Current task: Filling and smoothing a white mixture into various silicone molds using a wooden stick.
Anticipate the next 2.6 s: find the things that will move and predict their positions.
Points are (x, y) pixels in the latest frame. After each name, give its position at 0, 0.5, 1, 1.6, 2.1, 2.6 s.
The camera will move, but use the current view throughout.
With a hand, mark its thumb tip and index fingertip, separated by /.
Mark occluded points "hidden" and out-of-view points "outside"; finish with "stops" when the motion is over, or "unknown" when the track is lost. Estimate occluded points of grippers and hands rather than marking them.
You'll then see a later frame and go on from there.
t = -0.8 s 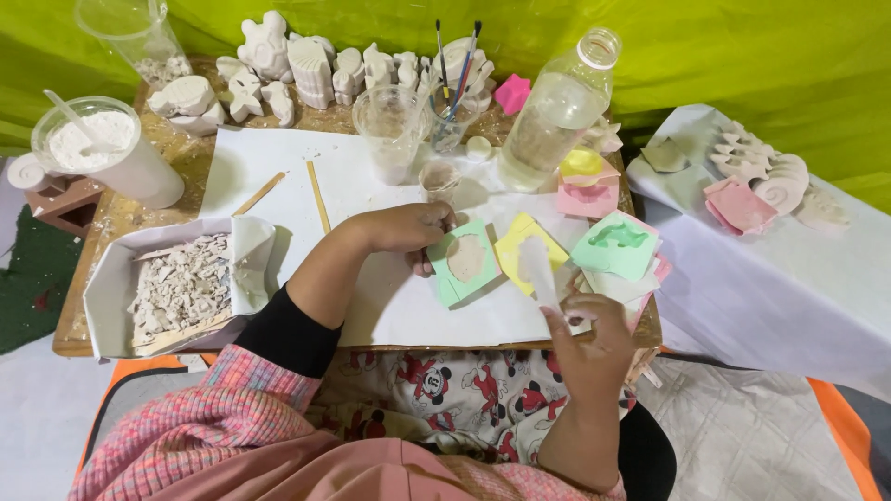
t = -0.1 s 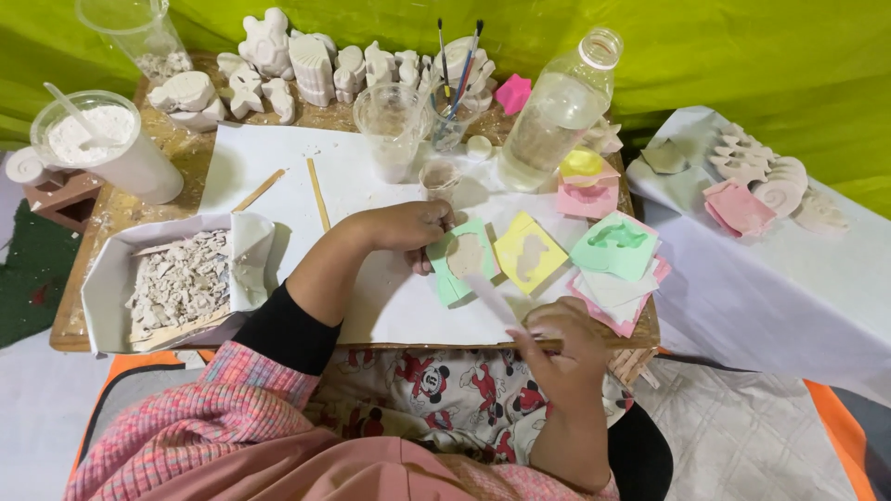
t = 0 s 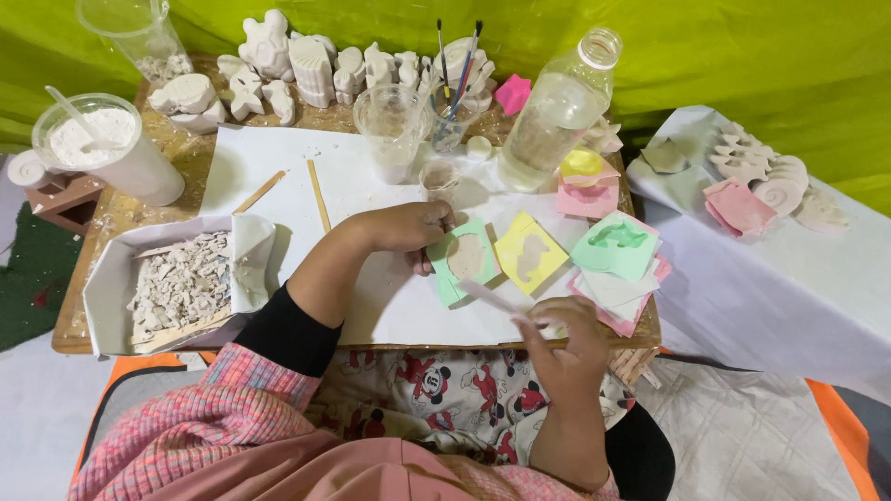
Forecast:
white plastic spatula: (498, 303) (505, 291) (501, 294) (523, 279) (514, 285) (489, 303)
left hand: (435, 237)/(451, 239) (437, 238)/(450, 241) (430, 250)/(444, 248) (428, 295)/(441, 243) (427, 300)/(440, 245) (426, 293)/(438, 249)
right hand: (518, 313)/(531, 320) (509, 312)/(532, 321) (513, 313)/(531, 321) (532, 302)/(542, 309) (522, 306)/(536, 317) (502, 320)/(521, 326)

